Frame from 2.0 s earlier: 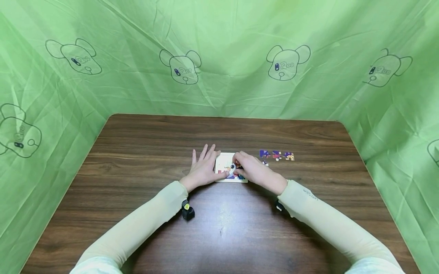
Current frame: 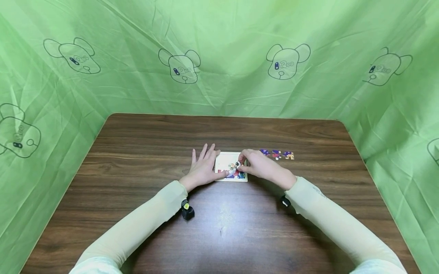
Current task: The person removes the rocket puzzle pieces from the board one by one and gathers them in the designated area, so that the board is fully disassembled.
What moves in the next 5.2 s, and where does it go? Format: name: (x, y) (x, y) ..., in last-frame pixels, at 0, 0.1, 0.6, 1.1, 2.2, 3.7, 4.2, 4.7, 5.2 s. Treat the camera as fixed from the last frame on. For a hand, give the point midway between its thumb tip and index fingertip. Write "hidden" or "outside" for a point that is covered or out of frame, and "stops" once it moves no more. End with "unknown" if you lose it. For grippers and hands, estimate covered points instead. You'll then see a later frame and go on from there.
white puzzle piece with dark round window: (235, 165) (238, 164) (256, 160) (276, 163) (277, 167) stops
right hand: (238, 167) (241, 166) (260, 163) (280, 166) (281, 169) (282, 168) (282, 168) (280, 166) (259, 167)

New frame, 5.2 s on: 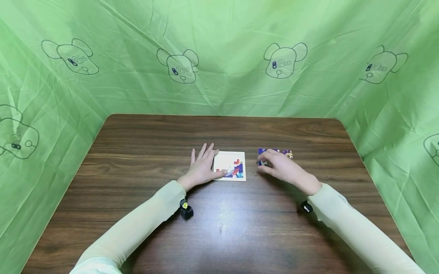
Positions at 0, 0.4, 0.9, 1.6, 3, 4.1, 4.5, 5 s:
red and purple puzzle piece: (238, 164) (238, 164) (239, 164) (238, 164) (245, 164) (289, 165) stops
right hand: (258, 165) (242, 167) (238, 168) (237, 167) (245, 166) (290, 167) stops

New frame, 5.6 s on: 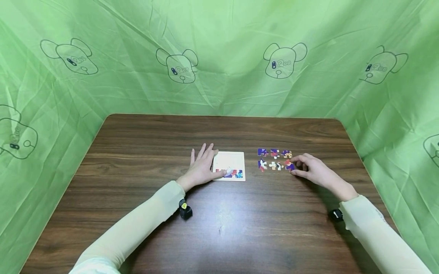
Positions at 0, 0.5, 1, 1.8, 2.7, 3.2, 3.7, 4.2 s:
right hand: (292, 167) (292, 168) (291, 165) (254, 170) (233, 176) (232, 177) (223, 175) (223, 177)

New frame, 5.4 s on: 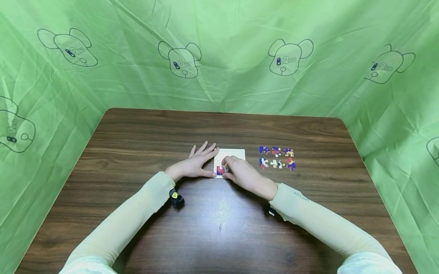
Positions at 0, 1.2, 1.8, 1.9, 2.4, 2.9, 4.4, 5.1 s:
pink and purple corner puzzle piece: (221, 170) (235, 168) (262, 174) (264, 175) (266, 178) (265, 177) hidden hidden
right hand: (222, 172) (236, 170) (264, 175) (265, 176) (266, 178) (268, 177) (250, 174) (230, 172)

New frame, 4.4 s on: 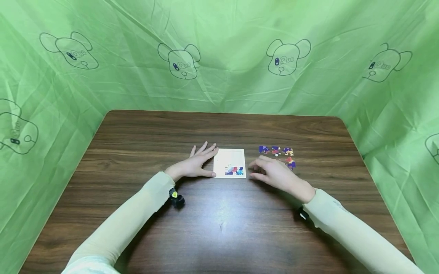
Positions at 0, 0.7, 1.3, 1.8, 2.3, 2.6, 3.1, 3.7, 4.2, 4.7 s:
white and purple puzzle piece: (229, 170) (229, 170) (229, 170) (228, 169) (228, 169) (228, 170) (228, 169) (228, 170) (230, 167) (252, 166)
right hand: (250, 173) (230, 172) (228, 173) (228, 172) (228, 172) (228, 172) (229, 171) (229, 172) (231, 169) (254, 167)

